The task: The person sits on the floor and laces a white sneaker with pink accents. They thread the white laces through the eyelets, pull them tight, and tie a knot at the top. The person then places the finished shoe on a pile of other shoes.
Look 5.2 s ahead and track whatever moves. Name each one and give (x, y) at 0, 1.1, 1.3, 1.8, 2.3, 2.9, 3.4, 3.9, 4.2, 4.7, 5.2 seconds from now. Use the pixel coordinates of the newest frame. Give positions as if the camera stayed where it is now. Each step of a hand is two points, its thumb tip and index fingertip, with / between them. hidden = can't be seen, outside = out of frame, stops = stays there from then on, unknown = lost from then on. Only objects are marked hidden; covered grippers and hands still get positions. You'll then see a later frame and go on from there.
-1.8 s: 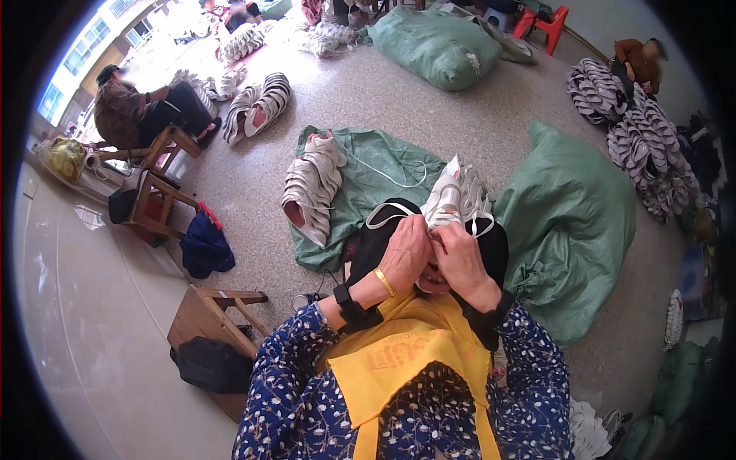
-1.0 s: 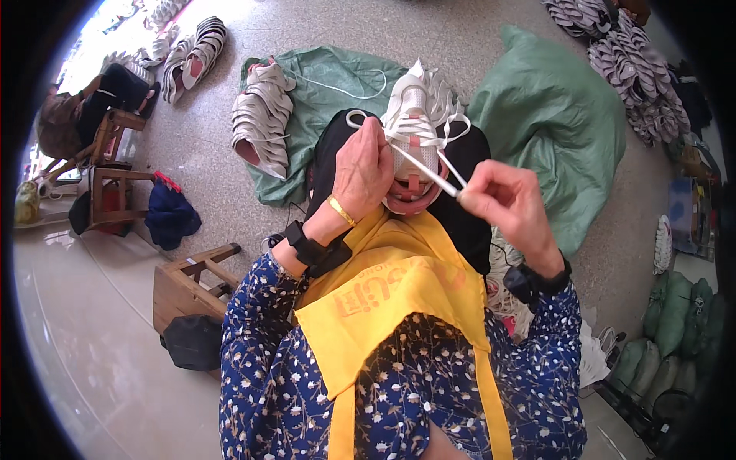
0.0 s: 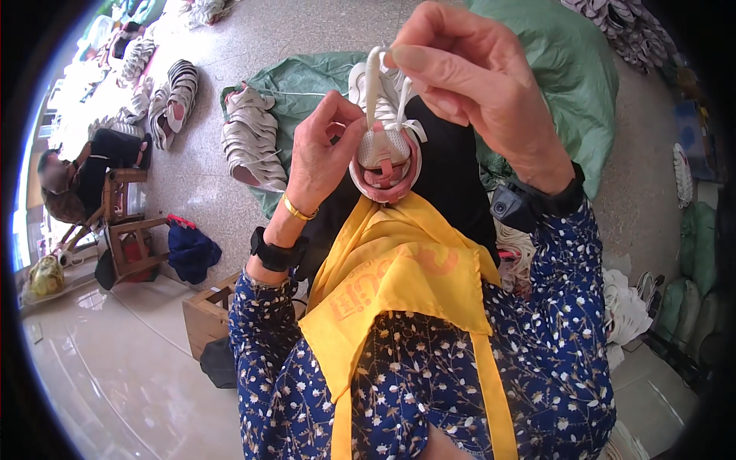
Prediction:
white shoelace: (386, 106) (388, 112) (376, 129) (381, 132) stops
left hand: (365, 120)/(356, 118) (378, 108)/(371, 112) (349, 106)/(351, 121) (315, 139)/(327, 153) (296, 140)/(301, 160) (310, 152)/(318, 172) (308, 151)/(318, 168) (288, 149)/(296, 169) (264, 163)/(277, 179) (340, 170)/(332, 153) (341, 163)/(334, 162)
right hand: (396, 60)/(399, 76) (499, 40)/(482, 41) (527, 82)/(522, 94) (505, 135)/(508, 147) (505, 147)/(513, 156) (435, 131)/(438, 121) (402, 131)/(399, 135) (410, 141)/(411, 119) (409, 141)/(410, 122) (419, 119)/(418, 107) (433, 158)/(435, 145)

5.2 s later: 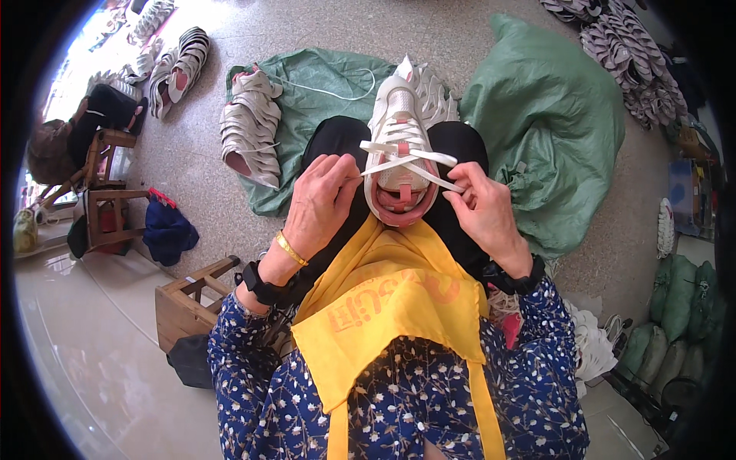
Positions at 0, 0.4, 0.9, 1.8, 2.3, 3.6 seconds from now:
left hand: (356, 178)/(350, 176) (355, 173)/(348, 172) (349, 179)/(344, 179) (265, 195)/(259, 193) (307, 107)/(300, 110) (369, 171)/(363, 172)
right hand: (448, 189)/(454, 177) (450, 157)/(447, 143) (461, 180)/(462, 176) (525, 188)/(519, 183) (501, 143)/(495, 153) (442, 159)/(442, 156)

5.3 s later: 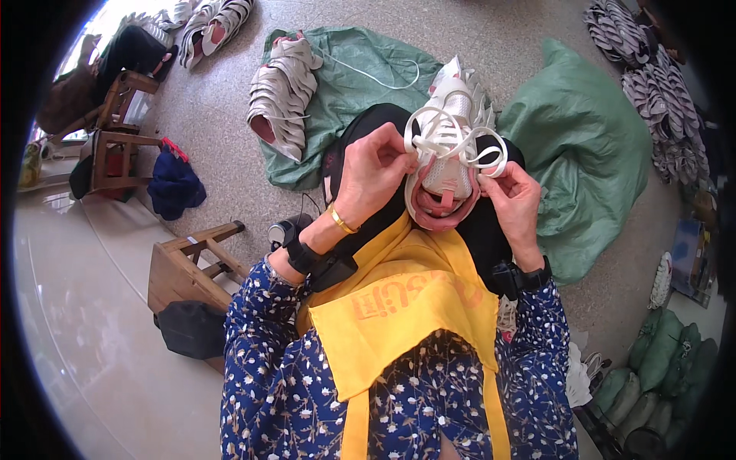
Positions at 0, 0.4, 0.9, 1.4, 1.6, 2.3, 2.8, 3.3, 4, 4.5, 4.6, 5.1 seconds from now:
white sneaker with pink accents: (445, 155) (445, 155) (446, 157) (449, 153) (451, 154) (449, 154) (449, 152) (446, 150) (447, 146) (447, 138) (449, 151) (450, 152)
left hand: (407, 157)/(404, 155) (405, 161)/(402, 160) (410, 162)/(405, 161) (423, 162)/(416, 159) (426, 163)/(420, 159) (423, 167)/(419, 162) (424, 168)/(422, 161) (417, 163)/(416, 159) (413, 161)/(410, 156) (419, 158)/(409, 146) (418, 158)/(409, 147) (425, 160)/(411, 150)
right hand: (481, 174)/(484, 175) (484, 175)/(487, 174) (489, 177)/(491, 173) (488, 177)/(490, 174) (486, 177)/(488, 173) (480, 174)/(484, 173) (476, 183)/(485, 176) (474, 180)/(474, 172) (434, 195)/(442, 189) (438, 173)/(446, 175) (458, 197)/(465, 199) (489, 175)/(482, 171)

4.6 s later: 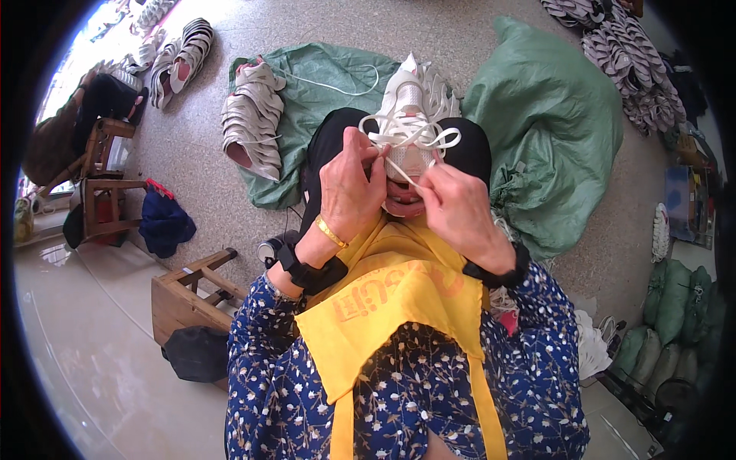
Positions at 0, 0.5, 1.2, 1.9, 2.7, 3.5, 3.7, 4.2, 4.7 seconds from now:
white sneaker with pink accents: (407, 143) (409, 143) (408, 144) (406, 144) (392, 142) (396, 140) (391, 133) (392, 55) (400, 45)
white shoelace: (408, 136) (412, 138) (412, 141) (409, 144) (352, 124) (374, 133) (350, 106) (339, 30) (365, 70)
left hand: (378, 155)/(366, 146) (385, 156)/(369, 148) (383, 143)/(362, 137) (371, 175)/(362, 171) (364, 198)/(360, 174) (392, 207)/(403, 183) (371, 174)/(371, 141) (373, 61)/(361, 42) (365, 67)/(359, 75)
right hand: (424, 185)/(431, 186) (453, 158)/(447, 156) (451, 166)/(453, 162) (447, 171)/(455, 161) (450, 167)/(454, 163) (436, 176)/(438, 161) (434, 175)/(436, 162) (408, 123)/(413, 77) (414, 67)/(414, 40)

